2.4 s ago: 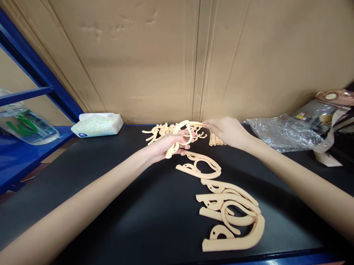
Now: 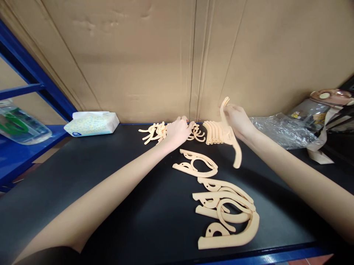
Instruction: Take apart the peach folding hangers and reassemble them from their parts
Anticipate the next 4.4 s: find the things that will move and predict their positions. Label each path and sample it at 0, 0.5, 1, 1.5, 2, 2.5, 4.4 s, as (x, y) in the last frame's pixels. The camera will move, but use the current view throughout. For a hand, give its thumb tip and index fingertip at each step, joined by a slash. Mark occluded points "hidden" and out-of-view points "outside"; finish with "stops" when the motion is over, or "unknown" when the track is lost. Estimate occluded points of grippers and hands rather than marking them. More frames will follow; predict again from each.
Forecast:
peach folding hanger: (231, 134) (198, 122) (211, 134) (236, 119) (227, 133) (226, 132) hidden
peach folding hanger: (197, 163) (197, 163) (197, 163) (197, 163) (197, 163) (197, 163) (195, 126)
left hand: (195, 122)/(193, 127) (190, 125)/(196, 126) (193, 126)/(195, 131) (158, 123)/(156, 124) (186, 148)/(189, 143) (192, 158)/(191, 151) (176, 115)/(179, 125)
right hand: (223, 106)/(217, 107) (209, 123)/(205, 122) (203, 125)/(205, 137) (232, 120)/(230, 119) (230, 133)/(223, 132) (230, 134)/(222, 134) unknown

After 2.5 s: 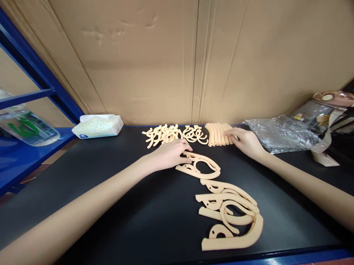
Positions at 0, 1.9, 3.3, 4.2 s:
peach folding hanger: (200, 166) (198, 128) (185, 147) (186, 150)
peach hanger arm: hidden hidden (222, 122) (233, 132)
left hand: (194, 160)/(193, 152) (178, 118)/(181, 127) (196, 149)/(195, 147) (195, 135)/(195, 148)

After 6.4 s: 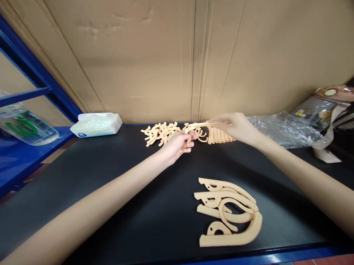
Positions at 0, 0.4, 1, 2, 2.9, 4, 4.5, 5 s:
peach folding hanger: (198, 126) (197, 127) (231, 125) (232, 130) hidden hidden hidden hidden
peach folding hanger: (228, 199) (228, 199) (228, 199) (228, 199) (218, 161) (234, 138) (195, 134) (190, 145)
peach hanger end piece: hidden hidden (169, 132) (165, 140) hidden hidden hidden hidden
left hand: (194, 138)/(195, 135) (195, 127)/(196, 137) (177, 114)/(181, 124) (203, 168)/(203, 162) (202, 132)/(202, 134) (166, 119)/(163, 118) (193, 135)/(195, 140) (201, 153)/(205, 143)
right hand: (214, 124)/(210, 124) (207, 130)/(209, 134) (223, 117)/(224, 126) (236, 129)/(230, 131) (206, 137)/(207, 140) (216, 118)/(216, 124) (218, 127)/(224, 125) (212, 137)/(207, 132)

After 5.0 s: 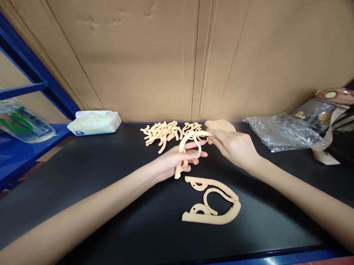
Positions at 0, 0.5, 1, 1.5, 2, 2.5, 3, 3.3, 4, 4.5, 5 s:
peach folding hanger: (191, 144) (189, 144) (181, 148) (180, 144) (204, 126) (225, 139) (234, 144) (208, 132) (199, 140) (232, 116) (214, 130)
peach hanger arm: hidden (230, 120) (233, 127) hidden hidden hidden hidden hidden hidden hidden hidden
left hand: (202, 153)/(206, 143) (198, 153)/(199, 152) (191, 142)/(196, 144) (189, 126)/(185, 138) (188, 118)/(189, 128) (198, 125)/(195, 137) (198, 118)/(194, 121) (205, 130)/(211, 136) (198, 137)/(198, 146) (176, 117)/(174, 124) (175, 127)/(174, 127)
right hand: (213, 137)/(209, 132) (231, 121)/(226, 127) (231, 122)/(231, 122) (227, 118)/(227, 122) (215, 117)/(213, 124) (216, 125)/(215, 132) (226, 112)/(227, 118) (226, 114)/(234, 109) (213, 139)/(208, 144) (225, 110)/(222, 116) (218, 131)/(212, 131)

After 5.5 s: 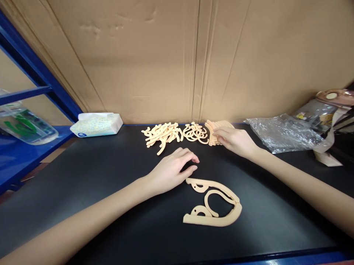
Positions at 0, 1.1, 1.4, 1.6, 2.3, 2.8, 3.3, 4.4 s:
peach folding hanger: (216, 203) (216, 203) (216, 203) (216, 203) (216, 203) (216, 198) (217, 202) (236, 161)
left hand: (195, 166)/(198, 165) (218, 144)/(210, 142) (218, 145)/(214, 132) (217, 144)/(215, 135) (204, 158)/(199, 161) (196, 175)/(194, 168) (198, 171)/(187, 173) (194, 152)/(192, 162)
right hand: (220, 137)/(213, 135) (233, 131)/(229, 135) (231, 131)/(229, 128) (230, 133)/(229, 130) (211, 183)/(213, 177) (205, 181)/(202, 169) (203, 174)/(207, 177) (214, 149)/(214, 154)

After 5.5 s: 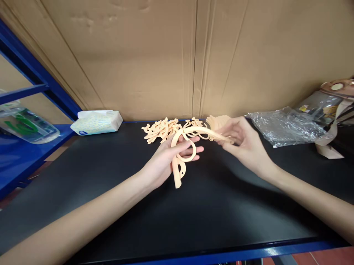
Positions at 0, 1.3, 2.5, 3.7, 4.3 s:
peach folding hanger: (188, 144) (183, 169) (199, 140) (200, 119) (227, 137)
left hand: (194, 141)/(191, 143) (201, 148)/(188, 161) (216, 125)/(210, 128) (198, 122)/(190, 128) (201, 119)/(193, 129)
right hand: (220, 140)/(227, 131) (216, 119)/(218, 116) (219, 120)/(219, 119) (210, 121)/(208, 118) (212, 126)/(213, 131)

